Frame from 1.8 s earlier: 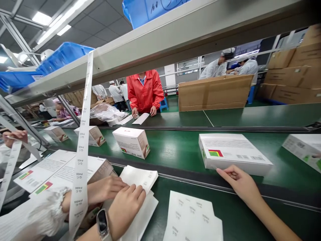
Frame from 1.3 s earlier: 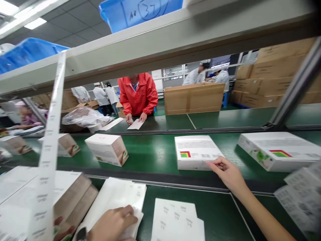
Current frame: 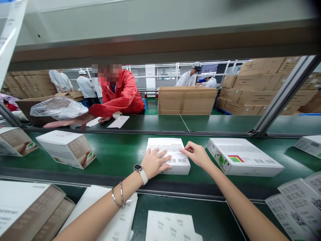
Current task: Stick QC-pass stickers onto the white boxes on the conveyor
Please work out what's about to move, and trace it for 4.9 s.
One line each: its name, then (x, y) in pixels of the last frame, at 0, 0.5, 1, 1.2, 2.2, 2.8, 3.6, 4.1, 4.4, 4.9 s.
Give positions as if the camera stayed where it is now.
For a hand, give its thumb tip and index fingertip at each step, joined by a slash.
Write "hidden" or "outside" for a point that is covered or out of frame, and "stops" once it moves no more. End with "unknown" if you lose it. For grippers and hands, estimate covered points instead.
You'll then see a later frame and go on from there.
white product box: (168, 155) (156, 155) (148, 157) (144, 158) (85, 149) stops
white product box: (243, 157) (243, 157) (243, 157) (243, 157) (243, 157) (243, 157) (243, 157) (157, 152) (150, 152) (151, 145)
clear QC-pass sticker: hidden hidden hidden hidden hidden (186, 237) (168, 157) hidden hidden hidden
left hand: (170, 167)/(173, 157) (147, 146)/(147, 143) (129, 142)/(133, 138) (125, 138)/(124, 131) outside/(185, 218) outside/(179, 227) (166, 158)/(166, 148) (160, 162)/(162, 152) (139, 147)/(139, 141) (140, 143)/(132, 128)
right hand: (180, 150)/(186, 153) (175, 136)/(175, 143) (181, 128)/(180, 136) (195, 146)/(199, 152) (197, 201)/(204, 200) (194, 238)/outside (169, 160)/(176, 158) (170, 153)/(175, 155) (177, 139)/(178, 146) (179, 126)/(174, 132)

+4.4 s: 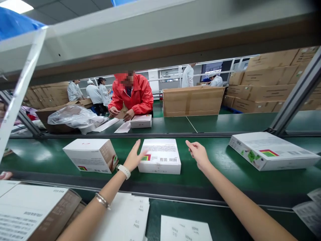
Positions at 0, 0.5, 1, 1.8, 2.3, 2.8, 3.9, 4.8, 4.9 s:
white product box: (160, 156) (161, 148) (152, 159) (78, 158) stops
white product box: (273, 150) (273, 150) (273, 150) (273, 150) (273, 150) (273, 150) (199, 145) (181, 165) (155, 158)
clear QC-pass sticker: hidden hidden hidden outside outside (222, 161) hidden hidden hidden
left hand: (149, 151)/(148, 145) (149, 146)/(141, 132) (139, 161)/(135, 148) (168, 209)/(160, 173) outside/(187, 230) (201, 187)/(201, 166) (182, 158)/(185, 153) (164, 167)/(159, 149) (176, 207)/(172, 174)
right hand: (187, 141)/(189, 148) (188, 128)/(183, 134) (208, 157)/(210, 165) outside outside (226, 158)/(236, 159) (206, 133)/(207, 140) (218, 171)/(221, 178) (203, 207)/(212, 214)

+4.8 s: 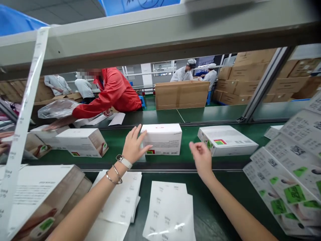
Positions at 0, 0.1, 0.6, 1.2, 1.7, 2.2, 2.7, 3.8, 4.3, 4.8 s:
white product box: (161, 139) (143, 135) stops
white product box: (227, 140) (227, 140) (227, 140) (227, 140) (227, 140) (227, 140) (180, 138) (161, 135) (102, 142) (102, 142)
clear QC-pass sticker: hidden hidden (161, 189) (183, 174) (202, 142) (193, 142) hidden hidden hidden hidden
left hand: (152, 146)/(148, 133) (160, 171)/(158, 150) (164, 220)/(163, 184) (158, 200)/(162, 176) (194, 153)/(198, 140) (185, 152)/(192, 143) (177, 150)/(186, 143) (153, 131)/(143, 119) (154, 161)/(153, 145) (158, 222)/(162, 186)
right hand: (191, 144)/(193, 150) (180, 170)/(185, 174) (166, 186)/(169, 187) (188, 175)/(191, 170) (205, 142)/(210, 141) (196, 143)/(201, 141) (194, 130)/(198, 133) (188, 117)/(186, 123) (172, 166)/(179, 169) (164, 198)/(170, 201)

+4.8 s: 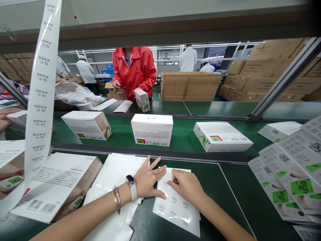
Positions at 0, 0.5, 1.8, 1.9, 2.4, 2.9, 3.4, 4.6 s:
white product box: (222, 137) (222, 137) (222, 137) (222, 137) (178, 132) (170, 133) (169, 128) (138, 125)
clear QC-pass sticker: (167, 183) (207, 152) (196, 139) (194, 137) hidden hidden hidden hidden
left hand: (167, 199)/(170, 171) (173, 181)/(176, 158) (189, 147)/(196, 135) (187, 147)/(195, 136) (178, 144)/(188, 139) (159, 122)/(159, 124) (152, 115)/(148, 108) (167, 220)/(173, 179)
right hand: (171, 180)/(177, 183) (211, 151)/(218, 151) (199, 138)/(202, 136) (196, 138)/(200, 136) (195, 128)/(201, 131) (187, 120)/(188, 127) (196, 109)/(193, 116) (169, 201)/(179, 198)

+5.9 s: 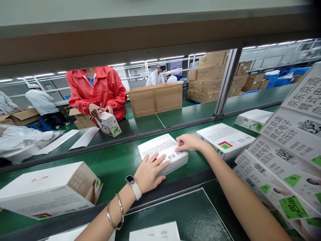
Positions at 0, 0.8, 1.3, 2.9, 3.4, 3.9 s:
white product box: (163, 154) (163, 154) (163, 154) (104, 174) (86, 175) hidden
left hand: (164, 178)/(171, 162) outside outside (88, 174)/(86, 174) (74, 189)/(60, 176) unknown
right hand: (176, 152)/(182, 149) (161, 165)/(166, 166) (159, 172)/(165, 173) (125, 145)/(126, 154) unknown

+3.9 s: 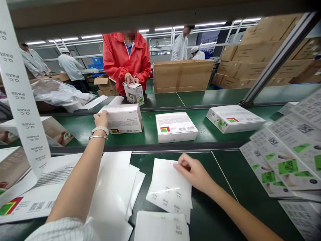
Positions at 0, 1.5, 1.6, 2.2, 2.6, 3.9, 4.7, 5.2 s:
white product box: (176, 127) (176, 127) (144, 127) (134, 125) (135, 122) (92, 118) stops
white product box: (234, 118) (234, 118) (234, 118) (234, 118) (234, 118) (234, 118) (156, 120) (146, 121)
right hand: (177, 163)/(183, 167) (155, 125)/(160, 124) (156, 123)/(161, 123) (154, 111)/(151, 117) unknown

